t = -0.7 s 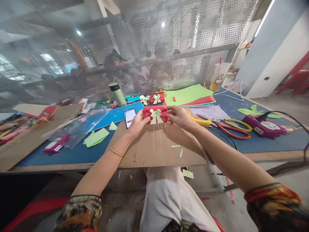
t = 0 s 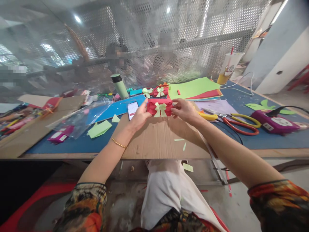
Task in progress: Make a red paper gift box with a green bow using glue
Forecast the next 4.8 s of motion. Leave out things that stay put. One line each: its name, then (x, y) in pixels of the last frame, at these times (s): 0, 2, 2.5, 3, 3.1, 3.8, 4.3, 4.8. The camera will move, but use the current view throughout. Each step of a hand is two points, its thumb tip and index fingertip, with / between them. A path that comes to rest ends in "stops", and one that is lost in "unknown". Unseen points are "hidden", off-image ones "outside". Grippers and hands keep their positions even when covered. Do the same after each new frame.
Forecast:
red paper gift box with green bow: (160, 108) hidden hidden hidden (161, 95) (164, 93) stops
right hand: (171, 111)/(169, 103) (193, 93)/(191, 83) (189, 93)/(189, 85) (191, 93)/(190, 85) (192, 92)/(191, 84) stops

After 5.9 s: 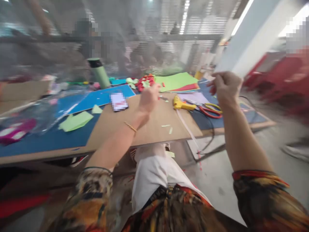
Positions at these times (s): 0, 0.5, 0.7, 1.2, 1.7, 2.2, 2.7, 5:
yellow hot glue gun: (182, 104) (180, 104) (182, 103) (209, 93) (270, 92) (250, 96) (234, 98) (201, 102)
scissors with red and yellow handles: (205, 108) (205, 108) (205, 108) (205, 108) (216, 110) (211, 114) (192, 94) (219, 62)
left hand: (157, 91)/(162, 93) (150, 88)/(151, 89) (150, 89)/(151, 90) (154, 93)/(156, 94) (212, 106)/(214, 108) (214, 112)/(210, 114) (196, 100)/(195, 104) (153, 97)/(153, 101)
right hand: (213, 79)/(211, 79) (186, 107)/(185, 106) (184, 107)/(184, 108) (212, 99)/(209, 98) (266, 101)/(260, 98) (252, 104)/(246, 102) (237, 108)/(229, 105) (205, 75)/(210, 63)

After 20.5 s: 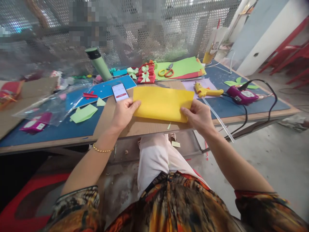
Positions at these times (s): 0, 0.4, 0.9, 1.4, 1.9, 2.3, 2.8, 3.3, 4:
yellow paper sheet: (162, 104) (154, 108) (156, 109) (156, 104) (151, 106) (150, 107) (149, 106) (148, 106) (153, 106)
left hand: (139, 100)/(136, 107) (134, 125)/(148, 122) (161, 126)/(158, 127) (146, 109)/(137, 111) (155, 102)/(150, 104) (147, 106)/(141, 104) (143, 104)/(141, 103) stops
right hand: (179, 108)/(179, 105) (174, 94)/(174, 88) (173, 125)/(170, 129) (178, 106)/(181, 95) (173, 104)/(169, 101) (176, 106)/(176, 99) (178, 105)/(171, 101) (173, 110)/(168, 108) (179, 114)/(178, 109)

